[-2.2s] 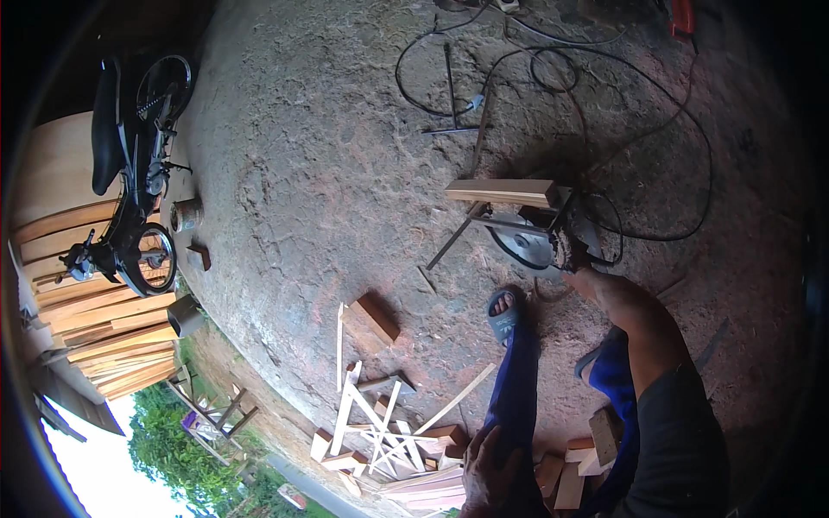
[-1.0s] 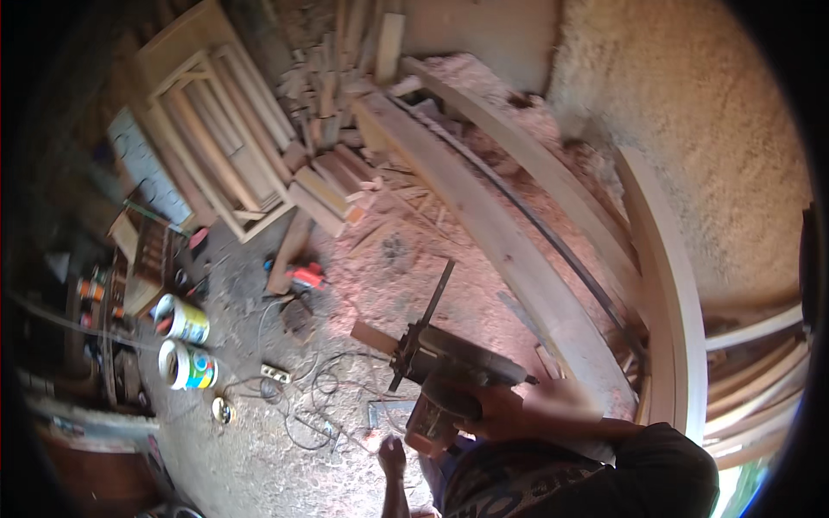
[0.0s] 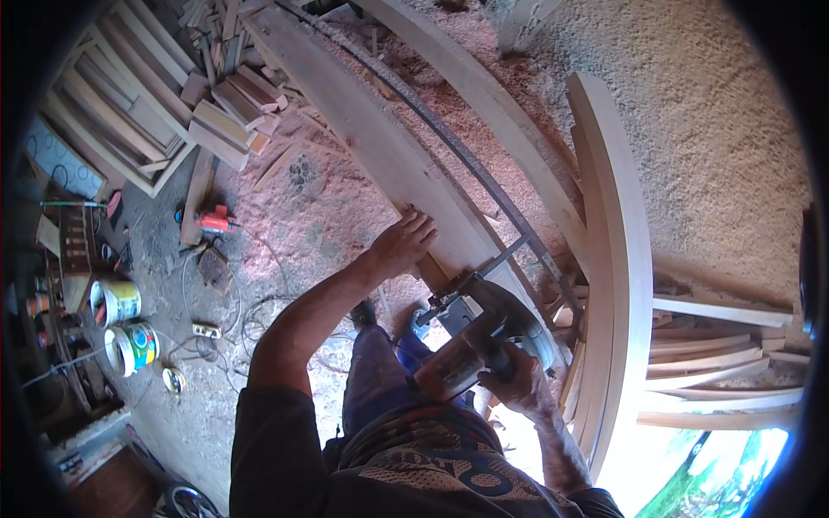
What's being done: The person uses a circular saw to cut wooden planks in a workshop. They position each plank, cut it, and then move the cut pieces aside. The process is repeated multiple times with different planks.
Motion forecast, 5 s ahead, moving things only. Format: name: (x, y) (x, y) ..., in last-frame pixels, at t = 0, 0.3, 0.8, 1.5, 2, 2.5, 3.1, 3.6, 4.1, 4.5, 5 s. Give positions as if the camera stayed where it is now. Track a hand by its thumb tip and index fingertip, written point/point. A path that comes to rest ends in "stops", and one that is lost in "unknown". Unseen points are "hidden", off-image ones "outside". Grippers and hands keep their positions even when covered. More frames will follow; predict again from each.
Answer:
circular saw with edge guide: (482, 339) (480, 340) (479, 335) (444, 287) (399, 223) (351, 161) (298, 95) (265, 61) (251, 38) (248, 32) (242, 27)
long wooden plank with dark knots: (412, 181) (407, 180) (408, 177) (294, 31) stops
left hand: (422, 254)/(432, 228) (421, 252)/(433, 231) (420, 249)/(434, 231) (372, 292)/(363, 286) (347, 265)/(353, 266) (312, 197)/(316, 212) (256, 130)/(267, 140) (228, 94)/(239, 99) (220, 68)/(229, 73) (218, 61)/(226, 66) (208, 53)/(219, 57)
right hand: (482, 377)/(489, 345) (477, 382)/(482, 352) (481, 379)/(484, 352) (442, 328)/(448, 299) (385, 255)/(397, 232) (336, 174)/(348, 163) (279, 103)/(292, 96) (246, 60)/(259, 56) (233, 38)/(247, 35) (231, 33)/(242, 27) (224, 26)/(236, 24)

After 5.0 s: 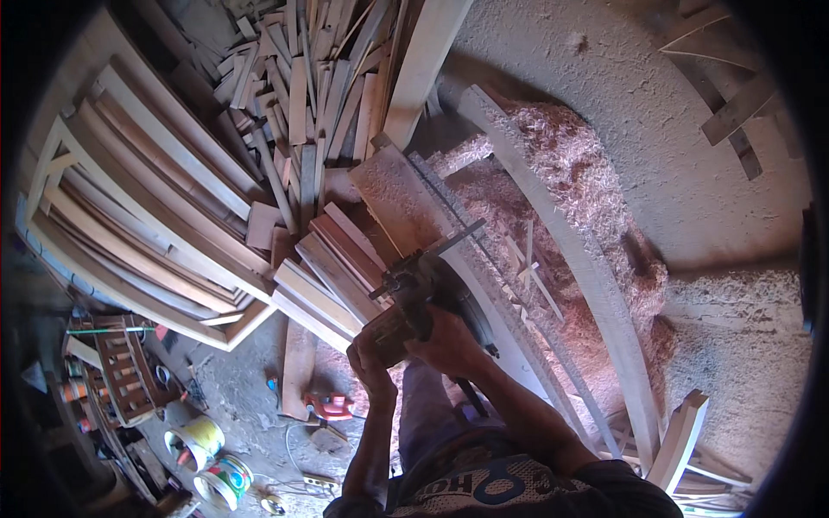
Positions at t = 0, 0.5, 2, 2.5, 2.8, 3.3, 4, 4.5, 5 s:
circular saw with edge guide: (417, 304) (394, 276) (608, 469) outside outside outside outside hidden hidden
long wooden plank with dark knots: (503, 330) (503, 330) (499, 352) (526, 408) (532, 410) (515, 386) (404, 393) (359, 355) (318, 270)
left hand: (358, 338)/(371, 331) (338, 312)/(350, 304) (463, 378)/(459, 381) (503, 369)/(497, 366) (511, 369)/(508, 370) (512, 387)/(502, 377) (385, 409)/(375, 395) (346, 360)/(336, 359) (238, 213)/(224, 213)
right hand: (408, 340)/(415, 313) (388, 307)/(396, 279) (594, 491)/(609, 473) outside outside outside outside (493, 501)/(492, 498) (485, 482)/(485, 478)

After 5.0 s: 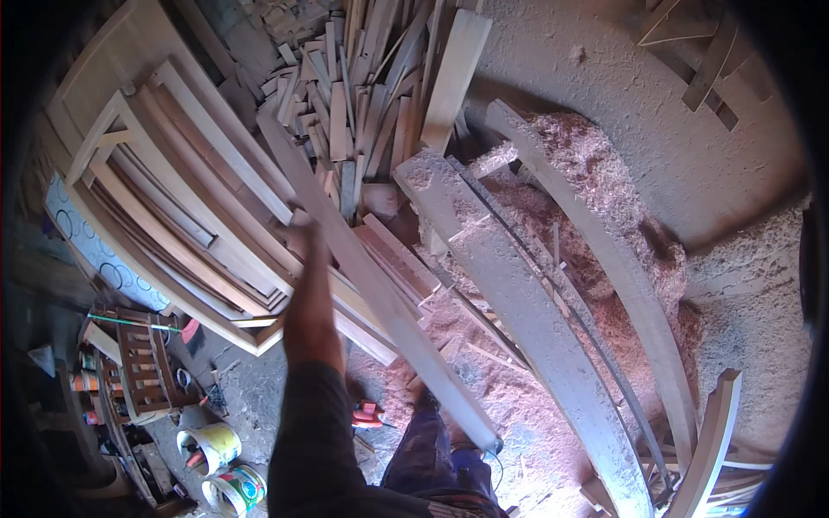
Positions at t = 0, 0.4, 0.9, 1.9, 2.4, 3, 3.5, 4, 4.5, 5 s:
long wooden plank with dark knots: (363, 272) (372, 215) stops
long pale wooden plank: (712, 447) (712, 447) (712, 447) (693, 489) (669, 496) (606, 483) (586, 443) (569, 418) (572, 439) (567, 413)
left hand: (300, 196)/(285, 198) (345, 193)/(339, 190) (515, 428)/(516, 427) (692, 490)/(717, 483) (669, 505)/(685, 504) (596, 488)/(627, 484) (576, 461)/(615, 442) (555, 423)/(600, 405) (545, 398)/(583, 374) (546, 400)/(543, 377)
right hand: (526, 476)/(525, 474) (512, 505)/(512, 502) outside outside outside outside outside outside outside outside

